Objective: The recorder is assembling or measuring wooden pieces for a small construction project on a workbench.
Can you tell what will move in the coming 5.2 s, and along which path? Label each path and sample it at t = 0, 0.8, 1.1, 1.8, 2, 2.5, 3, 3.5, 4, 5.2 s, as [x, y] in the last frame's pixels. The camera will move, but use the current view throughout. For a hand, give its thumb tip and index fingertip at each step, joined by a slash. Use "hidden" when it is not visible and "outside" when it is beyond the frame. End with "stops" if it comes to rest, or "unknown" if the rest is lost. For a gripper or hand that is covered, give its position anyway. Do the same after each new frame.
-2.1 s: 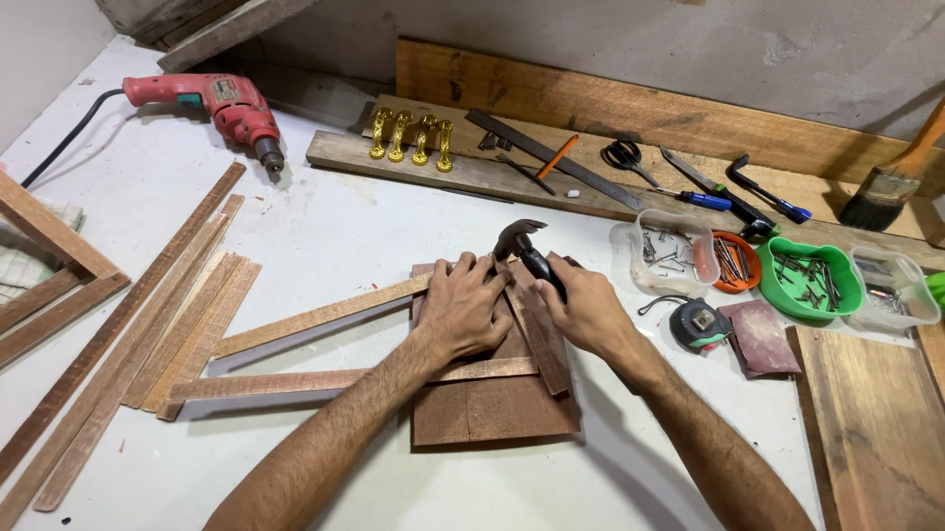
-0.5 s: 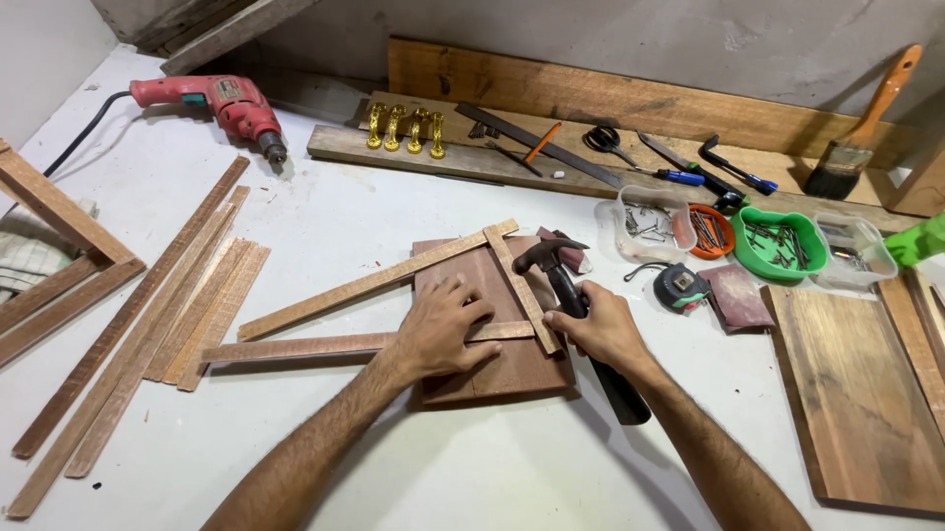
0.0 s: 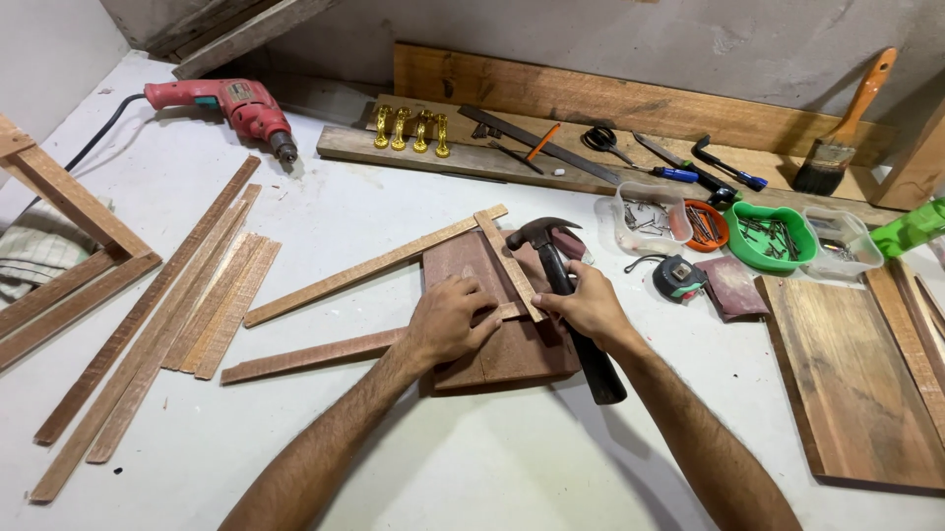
claw hammer with black handle: [565, 295] [538, 255] [555, 258] [555, 262] [545, 255] [567, 268] stops
U-shaped frame of three wooden slats: [511, 268] [474, 232] [470, 235] [468, 236] [468, 237] [470, 233] [470, 237] [471, 242] [464, 232] [462, 236]
left hand: [500, 323]/[489, 310] [496, 285]/[496, 268] [490, 282]/[487, 275] [486, 282]/[478, 281] [490, 286]/[482, 281] [411, 232]/[400, 195] [387, 220]/[392, 204] [445, 237]/[447, 215] [506, 289]/[502, 275] [494, 284]/[490, 283]
right hand: [535, 301]/[549, 284] [512, 258]/[525, 241] [543, 262]/[552, 247] [527, 256]/[545, 237] [528, 260]/[542, 235] [468, 262]/[484, 247] [475, 260]/[485, 253] [484, 263]/[486, 259] [514, 287]/[507, 265] [520, 273]/[510, 261]

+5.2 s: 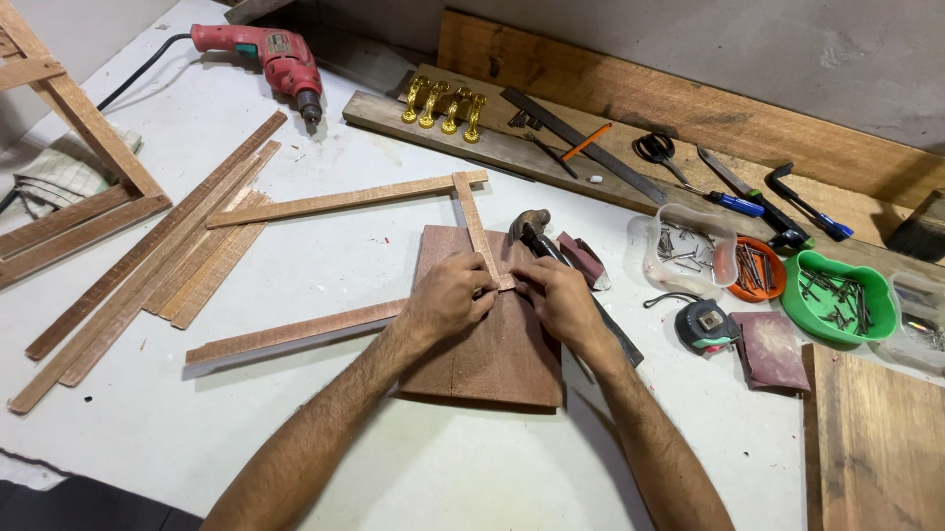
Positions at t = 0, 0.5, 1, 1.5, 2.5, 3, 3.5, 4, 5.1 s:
left hand: [491, 292]/[488, 290] [492, 292]/[488, 292] [494, 292]/[490, 285] [540, 297]/[539, 282] [692, 239]/[705, 230] [701, 236]/[705, 232] [697, 245]/[707, 236] [703, 241]/[707, 237] [504, 294]/[497, 279]
right hand: [522, 287]/[514, 271] [517, 290]/[514, 272] [530, 293]/[531, 272] [576, 304]/[576, 283] [752, 240]/[744, 226] [744, 245]/[736, 234] [745, 246]/[740, 239] [745, 247]/[742, 238] [537, 289]/[538, 270]

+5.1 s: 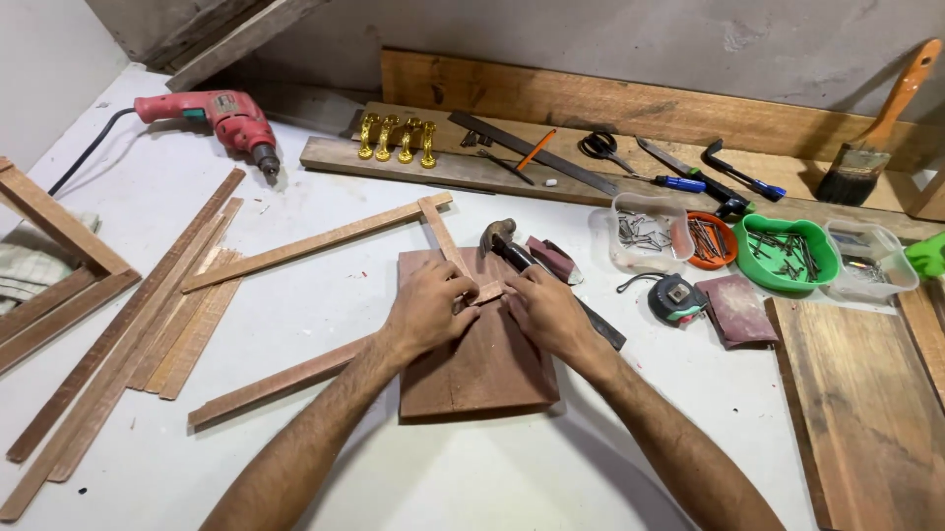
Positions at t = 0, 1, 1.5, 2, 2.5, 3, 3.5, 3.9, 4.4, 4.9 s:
claw hammer with black handle: [543, 277] [543, 277] [543, 277] [543, 277] [543, 277] [543, 277] [545, 277] [532, 301] stops
left hand: [478, 312]/[469, 299] [476, 304]/[473, 300] [476, 304]/[471, 305] [469, 288]/[471, 282] [467, 288]/[471, 285] [478, 305]/[474, 296] stops
right hand: [508, 302]/[507, 284] [501, 300]/[502, 288] [503, 303]/[502, 289] [485, 291]/[482, 278] [485, 293]/[480, 283] [488, 303]/[480, 295] [526, 271]/[535, 257] [525, 309]/[524, 286] [530, 304]/[533, 276] [526, 315]/[528, 293]

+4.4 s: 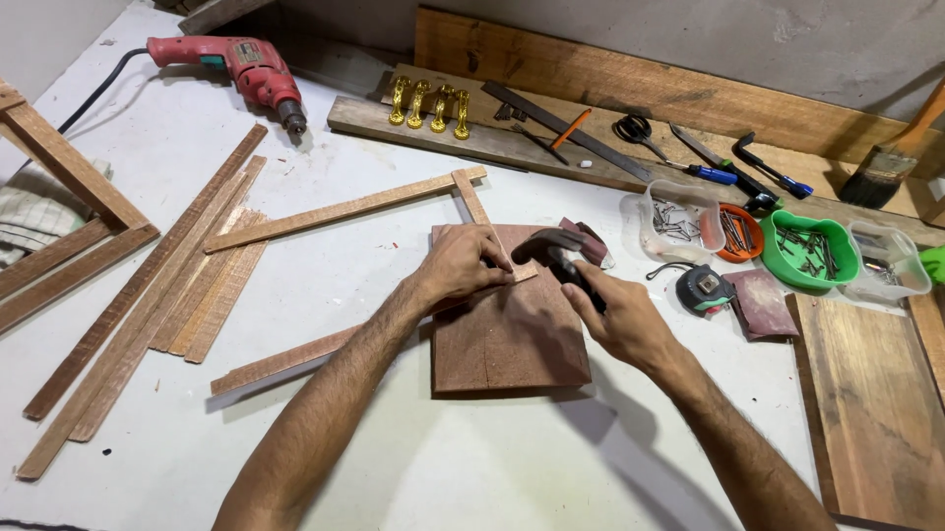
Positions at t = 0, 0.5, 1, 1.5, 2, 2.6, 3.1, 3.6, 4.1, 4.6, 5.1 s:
claw hammer with black handle: [580, 283] [578, 284] [572, 287] [606, 289] [642, 291] [648, 291] [647, 282] [639, 290] [626, 292] stops
U-shaped frame of three wooden slats: [478, 218] [479, 219] [479, 220] [486, 219] [514, 215] [523, 215] stops
left hand: [511, 284]/[507, 271] [511, 283]/[508, 274] [508, 285]/[505, 275] [510, 284]/[506, 270] [551, 274]/[550, 262] [560, 269]/[554, 263] [553, 265]/[562, 260] [548, 268]/[561, 261] [556, 269]/[565, 259] stops
right hand: [571, 287]/[574, 259] [565, 298]/[565, 275] [560, 300]/[557, 283] [579, 281]/[584, 263] [614, 277]/[618, 261] [622, 280]/[626, 266] [624, 274]/[630, 256] [617, 286]/[620, 271] [610, 285]/[616, 273] stops

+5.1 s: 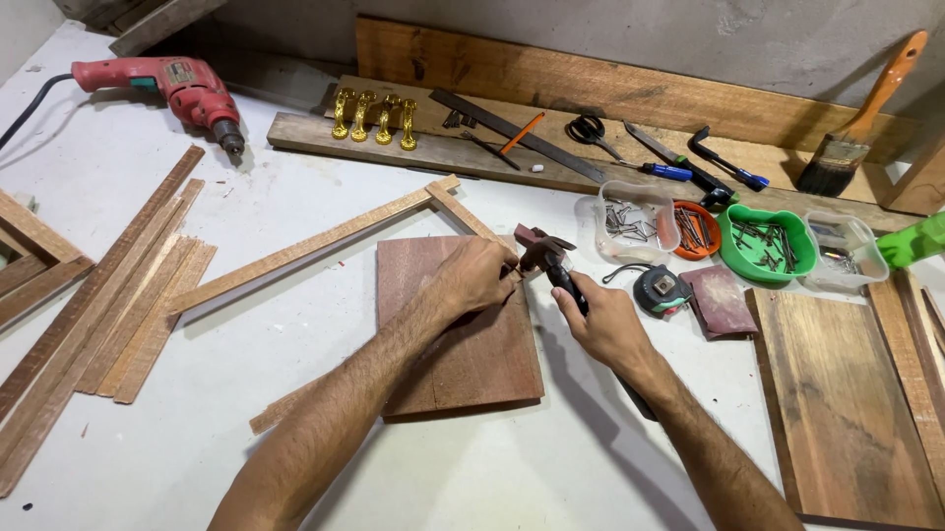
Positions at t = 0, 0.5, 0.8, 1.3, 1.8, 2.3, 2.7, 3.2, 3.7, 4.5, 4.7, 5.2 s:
claw hammer with black handle: [574, 298] [600, 307] [602, 306] [592, 305] [545, 246] [457, 172] [383, 172] [329, 179] [325, 184] [333, 185] stops
U-shaped frame of three wooden slats: [472, 226] [484, 227] [481, 226] [463, 233] [457, 230] [438, 229] [419, 256] [397, 264] [398, 268] [442, 219] [469, 207] [486, 158]
left hand: [507, 282]/[518, 268] [505, 284]/[511, 270] [503, 285]/[508, 268] [473, 299]/[475, 275] [425, 255]/[418, 234] [308, 245]/[305, 229] [267, 264]/[268, 244] [263, 268]/[265, 244] [266, 267]/[268, 244] [318, 248]/[314, 229] [342, 249]/[335, 226] [395, 251]/[386, 232]
right hand: [559, 293]/[565, 281] [573, 295]/[580, 282] [574, 297]/[579, 283] [566, 299]/[571, 285] [526, 254]/[538, 238] [437, 184]/[446, 164] [332, 181]/[341, 171] [285, 197]/[278, 169] [287, 199]/[284, 174] [443, 354]/[429, 315] [479, 323]/[465, 298] [537, 255]/[557, 225]

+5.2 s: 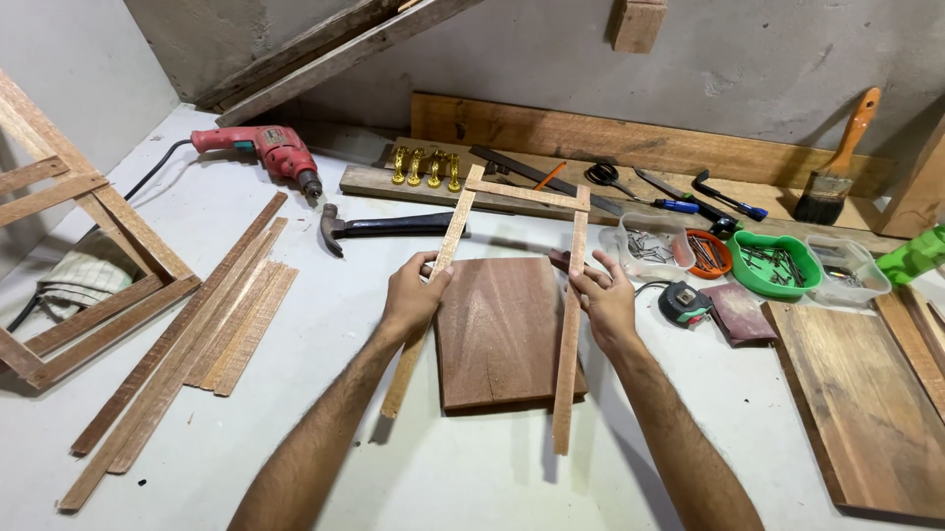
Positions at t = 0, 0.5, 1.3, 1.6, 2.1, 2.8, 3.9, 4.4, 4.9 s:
U-shaped frame of three wooden slats: [527, 195] [525, 195] [642, 213] [692, 275] [673, 298] [690, 326] [708, 378] [712, 435] [712, 439]
left hand: [452, 272]/[443, 259] [458, 275]/[446, 259] [531, 260]/[525, 232] [574, 280]/[577, 253] [527, 304]/[527, 269] [491, 276]/[489, 261] [473, 383]/[482, 348] [471, 376]/[479, 354] [482, 356]/[484, 335]
right hand: [573, 276]/[589, 251] [570, 275]/[574, 254] [634, 306]/[654, 285] [648, 358]/[659, 357] [612, 378]/[623, 366] [610, 418]/[608, 391] [589, 317]/[590, 290] [596, 323]/[593, 307] [594, 319]/[594, 304]

